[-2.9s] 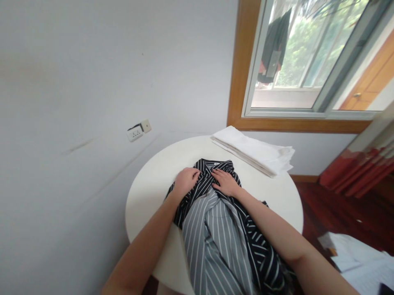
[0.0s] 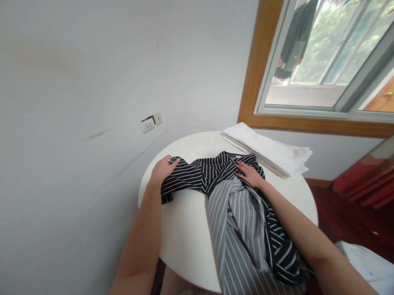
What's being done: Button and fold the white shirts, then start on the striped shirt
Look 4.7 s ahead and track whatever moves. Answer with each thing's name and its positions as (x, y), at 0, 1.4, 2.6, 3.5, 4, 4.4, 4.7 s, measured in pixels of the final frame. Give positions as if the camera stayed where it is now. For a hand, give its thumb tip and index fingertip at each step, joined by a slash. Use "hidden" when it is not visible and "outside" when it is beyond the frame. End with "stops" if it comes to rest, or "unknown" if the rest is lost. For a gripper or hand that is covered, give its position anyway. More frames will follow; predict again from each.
black and white striped shirt: (240, 217) (229, 219) (229, 220) (229, 220) (230, 218) (226, 217) (226, 214)
left hand: (179, 160)/(175, 162) (222, 174)/(220, 166) unknown

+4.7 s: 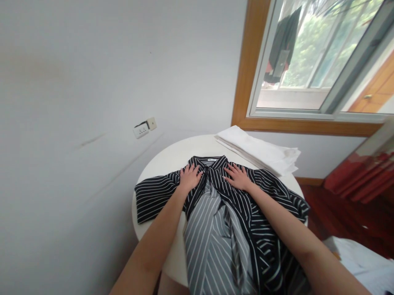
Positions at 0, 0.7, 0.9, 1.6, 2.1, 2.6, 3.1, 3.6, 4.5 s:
black and white striped shirt: (222, 217) (222, 216) (222, 215) (223, 209) (222, 208) (223, 208) (222, 207) (221, 206) (218, 203)
left hand: (202, 172)/(199, 166) (207, 175)/(206, 172) (207, 176)/(207, 171) (204, 168)/(206, 165) (203, 174)/(202, 170) (200, 174)/(198, 178) (197, 165)/(196, 173) (204, 172)/(208, 173) (188, 183)/(193, 172)
right hand: (224, 178)/(225, 169) (218, 180)/(215, 175) (214, 183)/(213, 175) (212, 182)/(211, 172) (212, 181)/(209, 174) (218, 184)/(216, 180) (217, 182)/(212, 182) (209, 171)/(210, 179) (226, 168)/(225, 172)

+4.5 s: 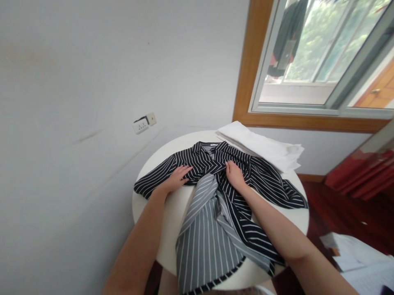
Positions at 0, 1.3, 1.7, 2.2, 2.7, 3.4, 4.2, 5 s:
black and white striped shirt: (219, 199) (218, 199) (218, 195) (215, 196) (213, 196) (212, 198) stops
left hand: (188, 179)/(193, 168) (193, 173)/(192, 174) (182, 167)/(181, 169) (196, 178)/(200, 176) (202, 180)/(204, 173) (207, 178)/(211, 168) (183, 161)/(183, 162) (192, 173)/(186, 168)
right hand: (226, 164)/(225, 168) (214, 164)/(218, 173) (231, 155)/(229, 163) (223, 160)/(217, 168) (208, 178)/(207, 179) (211, 171)/(216, 178) (228, 157)/(226, 162) (220, 167)/(221, 159)

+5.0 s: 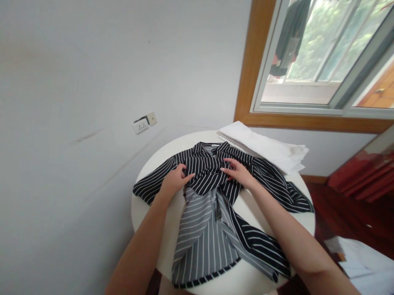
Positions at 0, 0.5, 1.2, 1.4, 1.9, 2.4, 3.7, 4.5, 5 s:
black and white striped shirt: (212, 201) (213, 204) (208, 212) (208, 213) (211, 211) (211, 212) (210, 210) (210, 208) (213, 214)
left hand: (193, 174)/(187, 169) (177, 170)/(182, 163) (149, 233)/(155, 214) (140, 241)/(149, 221) (142, 243)/(151, 227) (201, 202)/(207, 193) (201, 181)/(204, 175) (206, 179)/(203, 183) (219, 191)/(217, 180)
right hand: (223, 169)/(223, 160) (226, 177)/(222, 173) (222, 199)/(215, 198) (228, 180)/(226, 179) (240, 189)/(236, 176) (231, 186)/(228, 174) (208, 179)/(209, 184) (229, 173)/(230, 165) (229, 175)/(230, 173)

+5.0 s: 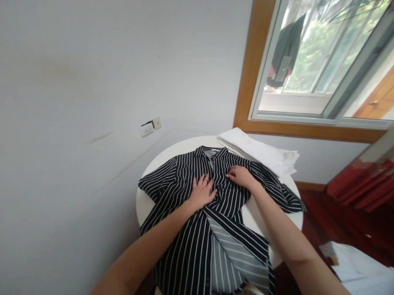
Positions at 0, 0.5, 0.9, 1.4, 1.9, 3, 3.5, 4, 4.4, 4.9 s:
left hand: (216, 191)/(215, 181) (217, 198)/(213, 192) (200, 170)/(200, 168) (197, 168)/(197, 162) (182, 174)/(183, 169) (206, 162)/(206, 164) (206, 169)/(208, 166) (207, 167)/(208, 164) (210, 164)/(208, 163) (209, 164)/(208, 163)
right hand: (226, 176)/(227, 175) (220, 193)/(219, 181) (218, 180)/(215, 175) (210, 175)/(211, 168) (214, 176)/(211, 169) (215, 167)/(214, 166) (218, 168)/(215, 166) (214, 167)/(214, 166) (217, 165)/(216, 164) (214, 163)/(213, 163)

